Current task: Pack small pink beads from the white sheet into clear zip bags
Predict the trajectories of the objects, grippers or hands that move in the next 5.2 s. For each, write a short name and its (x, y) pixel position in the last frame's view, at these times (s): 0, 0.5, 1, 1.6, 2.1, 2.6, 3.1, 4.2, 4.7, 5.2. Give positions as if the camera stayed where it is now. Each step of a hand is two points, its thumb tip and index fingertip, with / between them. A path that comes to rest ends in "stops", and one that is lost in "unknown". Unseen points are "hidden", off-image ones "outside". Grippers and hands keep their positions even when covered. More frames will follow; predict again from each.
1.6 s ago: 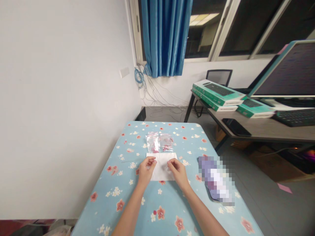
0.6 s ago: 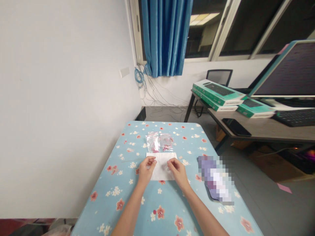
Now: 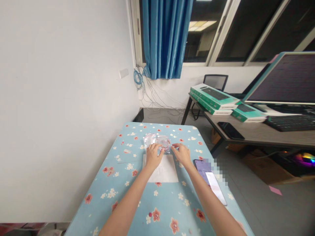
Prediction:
clear zip bag: (165, 145) (165, 145) (166, 145) (158, 154) (152, 160) (151, 162) (153, 163) (156, 164) (154, 166) (154, 166)
left hand: (163, 149)/(163, 146) (165, 145)/(165, 145) (166, 144)/(168, 145) (147, 151)/(147, 150) (143, 155)/(143, 156) (144, 155)/(143, 157) (151, 158)/(147, 156) (152, 163)/(155, 165) (156, 174)/(151, 153) (159, 170)/(154, 155)
right hand: (172, 147)/(172, 146) (170, 143)/(171, 145) (170, 144)/(170, 145) (167, 151)/(165, 156) (159, 159)/(159, 164) (158, 160)/(158, 164) (159, 162)/(159, 166) (162, 163)/(161, 166) (160, 163)/(161, 165) (162, 163)/(161, 162)

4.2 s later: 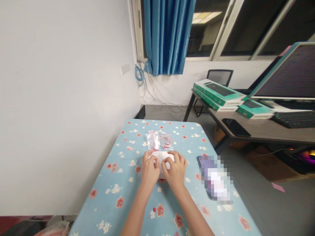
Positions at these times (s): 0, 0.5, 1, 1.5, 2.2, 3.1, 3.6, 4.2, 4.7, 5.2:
clear zip bag: (159, 161) (157, 163) (157, 163) (156, 163) (159, 160) (158, 157) (155, 155) (156, 157) (141, 158) (137, 159)
bunch of small pink beads: hidden hidden (154, 165) (152, 166) hidden hidden (164, 167) (166, 170) hidden hidden
left hand: (155, 160)/(159, 162) (160, 171)/(154, 150) (162, 167)/(157, 153) (159, 165)/(156, 152) (158, 166)/(161, 154) (161, 164)/(168, 164) (156, 159)/(159, 148) (155, 157)/(155, 147) (139, 155)/(134, 149) (135, 155)/(131, 150)
right hand: (165, 160)/(165, 163) (164, 160)/(165, 163) (165, 160)/(164, 159) (159, 165)/(158, 165) (167, 154)/(163, 152) (161, 158)/(163, 157) (165, 156)/(163, 156) (164, 158)/(164, 158) (156, 156)/(159, 165) (156, 158)/(158, 161)

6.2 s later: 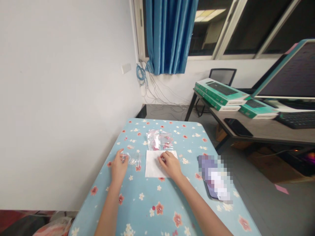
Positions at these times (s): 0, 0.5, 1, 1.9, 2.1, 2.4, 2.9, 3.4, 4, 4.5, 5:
clear zip bag: (167, 141) (167, 141) (166, 141) (161, 144) (156, 151) (157, 156) (155, 162) (155, 163) stops
left hand: (127, 156)/(124, 149) (158, 146)/(158, 142) (162, 142)/(162, 143) (158, 145)/(157, 145) (152, 153)/(150, 153) (151, 157)/(151, 158) (155, 160)/(155, 161) (155, 158)/(155, 162) (157, 161)/(156, 163) (157, 161)/(152, 157) (158, 162)/(156, 161)
right hand: (160, 157)/(161, 160) (172, 143)/(172, 142) (171, 142)/(172, 143) (161, 152)/(161, 152) (165, 153)/(164, 150) (164, 156)/(161, 158) (161, 161)/(161, 164) (160, 161)/(159, 165) (159, 163)/(159, 165) stops

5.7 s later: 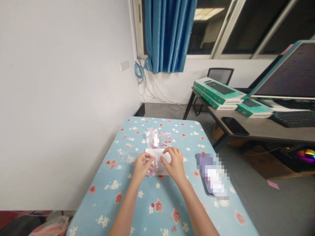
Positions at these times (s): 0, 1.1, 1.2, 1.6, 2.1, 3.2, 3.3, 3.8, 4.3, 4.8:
clear zip bag: (155, 163) (150, 156) (150, 156) (150, 155) (151, 155) (152, 151) (152, 151) (153, 149) (146, 151) (131, 154)
left hand: (155, 158)/(152, 159) (145, 152)/(145, 153) (144, 151)/(144, 152) (144, 152)/(144, 152) (146, 152)/(146, 151) (149, 146)/(150, 144) (149, 145)/(150, 144) (150, 143)/(151, 141) (140, 144)/(139, 142) (128, 148)/(125, 145)
right hand: (163, 157)/(161, 156) (157, 153)/(158, 156) (156, 154)/(158, 157) (156, 155)/(158, 155) (157, 155)/(159, 155) (159, 154)/(159, 157) (159, 154)/(159, 157) (160, 153)/(160, 156) (156, 151)/(157, 156) (138, 159)/(139, 164)

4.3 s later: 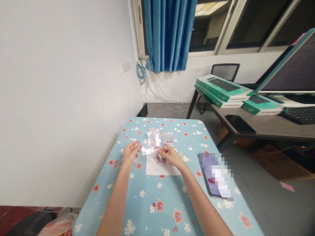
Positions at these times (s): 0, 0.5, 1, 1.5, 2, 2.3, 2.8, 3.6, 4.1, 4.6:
clear zip bag: (147, 151) (132, 155) (131, 157) (128, 156) stops
clear zip bag: (167, 140) (167, 140) (167, 140) (167, 141) (167, 140) (167, 140) (159, 147) (153, 153) (154, 155) (154, 156)
left hand: (142, 144)/(140, 143) (130, 148)/(127, 145) (136, 148)/(137, 145) (165, 143)/(165, 142) (164, 141)/(165, 138) (164, 140)/(164, 139) (151, 149)/(150, 148) (152, 153)/(148, 150) (154, 153)/(154, 154) (154, 154)/(154, 157)
right hand: (158, 151)/(159, 156) (140, 159)/(141, 164) (168, 143)/(169, 142) (173, 142)/(174, 143) (170, 142)/(170, 141) (171, 141)/(171, 139) (167, 143)/(165, 147) (158, 153)/(160, 156) (154, 155)/(156, 157) (158, 152)/(158, 154)

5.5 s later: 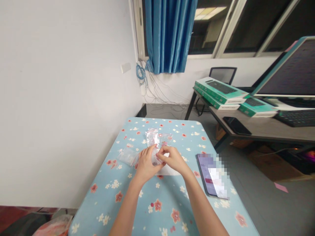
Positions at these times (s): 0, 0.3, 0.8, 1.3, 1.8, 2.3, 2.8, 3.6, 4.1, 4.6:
left hand: (162, 163)/(157, 146) (159, 159)/(157, 148) (155, 156)/(156, 146) (153, 158)/(155, 146) (145, 160)/(150, 147) (143, 159)/(149, 147) (143, 157)/(152, 146) (144, 154)/(154, 145) (148, 151)/(158, 144) (147, 151)/(157, 146)
right hand: (159, 154)/(159, 158) (162, 152)/(161, 152) (160, 152)/(156, 152) (157, 152)/(157, 154) (156, 152)/(158, 157) (156, 154)/(157, 158) (158, 154)/(157, 158) (158, 155)/(157, 159) (159, 155)/(159, 156) (154, 162)/(156, 146)

